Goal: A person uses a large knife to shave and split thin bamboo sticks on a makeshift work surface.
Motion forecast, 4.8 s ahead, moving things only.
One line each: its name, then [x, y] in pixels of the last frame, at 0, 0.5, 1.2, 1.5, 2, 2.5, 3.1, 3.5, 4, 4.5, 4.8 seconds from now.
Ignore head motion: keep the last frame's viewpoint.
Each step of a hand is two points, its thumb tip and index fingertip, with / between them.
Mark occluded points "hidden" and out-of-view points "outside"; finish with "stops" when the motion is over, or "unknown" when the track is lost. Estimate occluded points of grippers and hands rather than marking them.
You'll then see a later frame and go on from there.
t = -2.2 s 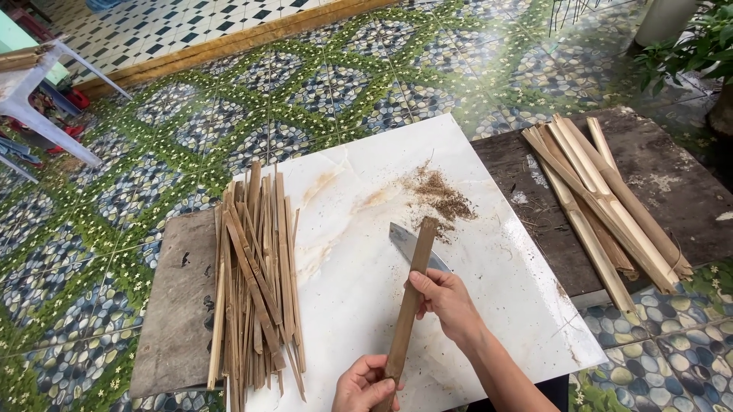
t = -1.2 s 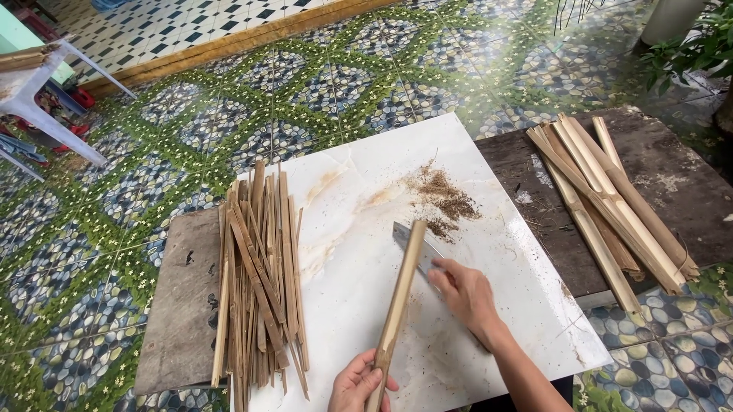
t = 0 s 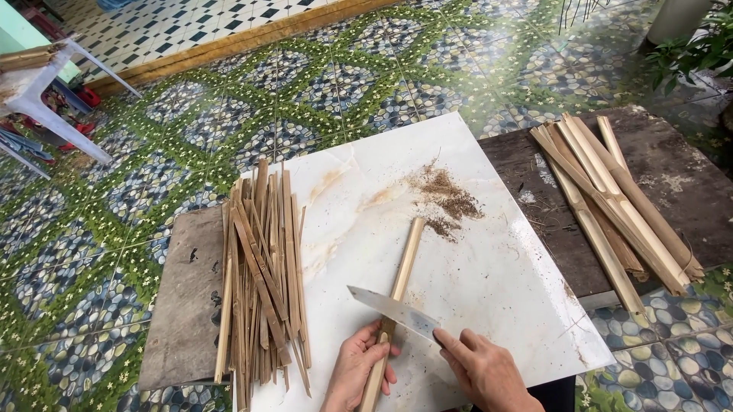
large steel knife: [411, 318] [410, 321] [423, 286] [422, 253] [410, 301] [415, 284] [422, 246] [424, 230] [412, 306] [421, 256] [425, 232]
right hand: [446, 353]/[438, 329] [445, 352]/[434, 329] [448, 316]/[445, 297] [443, 277]/[442, 267] [441, 329]/[435, 311] [442, 309]/[436, 292] [442, 267]/[440, 258] [442, 252]/[443, 251] [445, 334]/[438, 315] [444, 280]/[444, 270] [445, 252]/[443, 248]

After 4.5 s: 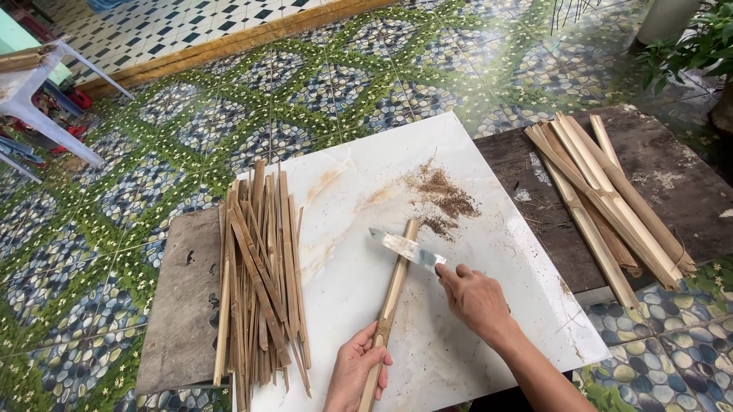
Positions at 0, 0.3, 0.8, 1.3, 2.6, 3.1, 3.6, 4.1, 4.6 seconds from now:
large steel knife: [420, 255] [424, 232] [413, 315] [418, 278] [419, 277] [429, 223] [410, 319] [409, 287] [416, 241]
left hand: [385, 349]/[382, 320] [385, 348]/[382, 319] [385, 347]/[385, 321] [386, 348]/[383, 319] [387, 344]/[392, 324] [382, 342]/[384, 318] [375, 338]/[381, 346] [373, 340]/[388, 318] [374, 340]/[383, 318]
right hand: [443, 278]/[442, 268] [443, 251]/[441, 247] [447, 345]/[441, 326] [446, 305]/[440, 289] [448, 305]/[441, 290] [449, 246]/[446, 248] [443, 348]/[434, 326] [439, 314]/[431, 294] [441, 263]/[434, 253]

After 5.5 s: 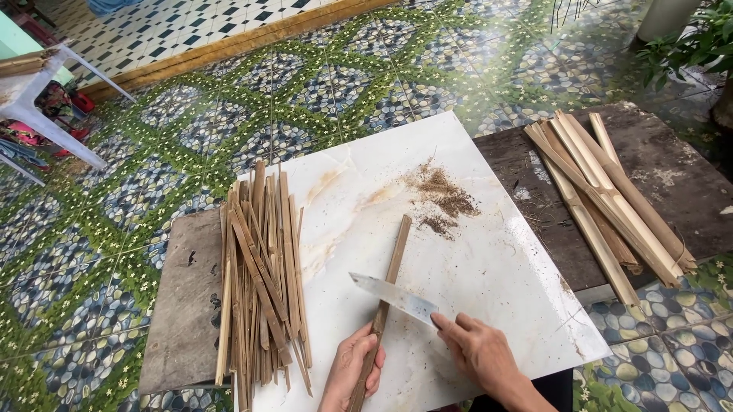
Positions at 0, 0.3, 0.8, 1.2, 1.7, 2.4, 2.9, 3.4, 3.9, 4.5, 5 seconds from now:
large steel knife: [411, 306] [419, 270] [422, 235] [408, 309] [413, 276] [418, 264] [418, 247] [413, 240] [407, 324] [420, 255] [410, 281]
right hand: [443, 333]/[433, 311] [446, 296]/[437, 277] [445, 257]/[437, 249] [443, 336]/[432, 315] [441, 300]/[432, 283] [445, 286]/[438, 274] [442, 268]/[435, 259] [440, 262]/[430, 258] [441, 352]/[432, 330] [445, 277]/[437, 267] [442, 306]/[433, 288]

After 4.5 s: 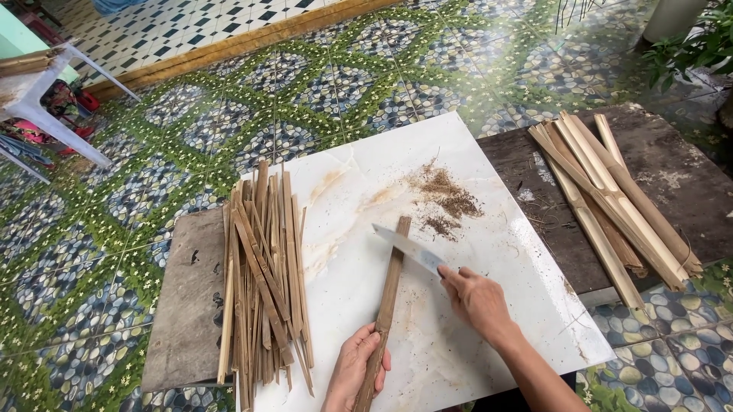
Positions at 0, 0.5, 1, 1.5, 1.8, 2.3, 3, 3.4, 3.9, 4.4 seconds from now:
split bamboo strip: [385, 316] [386, 316] [387, 317] [386, 316] [388, 316] [390, 316] [391, 316] [373, 311] [373, 294] [369, 291]
large steel knife: [423, 256] [413, 282] [411, 302] [419, 236] [413, 256] [414, 298] [421, 243] [418, 265] [403, 283] [437, 232]
left hand: [378, 334]/[390, 330] [380, 335]/[392, 327] [381, 335]/[395, 327] [379, 334]/[392, 322] [380, 336]/[387, 321] [383, 336]/[393, 318] [383, 333]/[385, 313] [376, 339]/[380, 305] [379, 291]/[374, 276] [364, 298]/[365, 284]
right hand: [448, 279]/[440, 269] [445, 307]/[436, 289] [442, 327]/[431, 306] [441, 254]/[435, 246] [441, 279]/[433, 265] [444, 323]/[437, 306] [447, 265]/[441, 254] [444, 290]/[439, 276] [433, 309]/[427, 291] [455, 259]/[453, 252]

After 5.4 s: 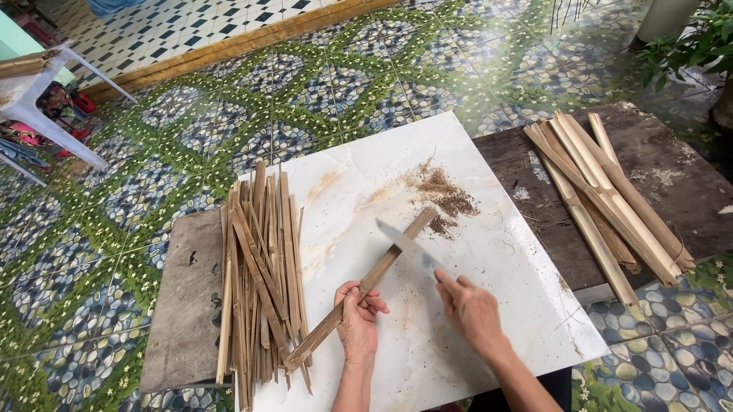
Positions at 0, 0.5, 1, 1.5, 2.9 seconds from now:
large steel knife: [419, 254] [418, 249] [413, 262] [442, 221] [389, 284]
right hand: [445, 284]/[439, 271] [444, 280]/[437, 263] [439, 291]/[433, 276] [459, 250]/[456, 244] [420, 312]/[411, 293]

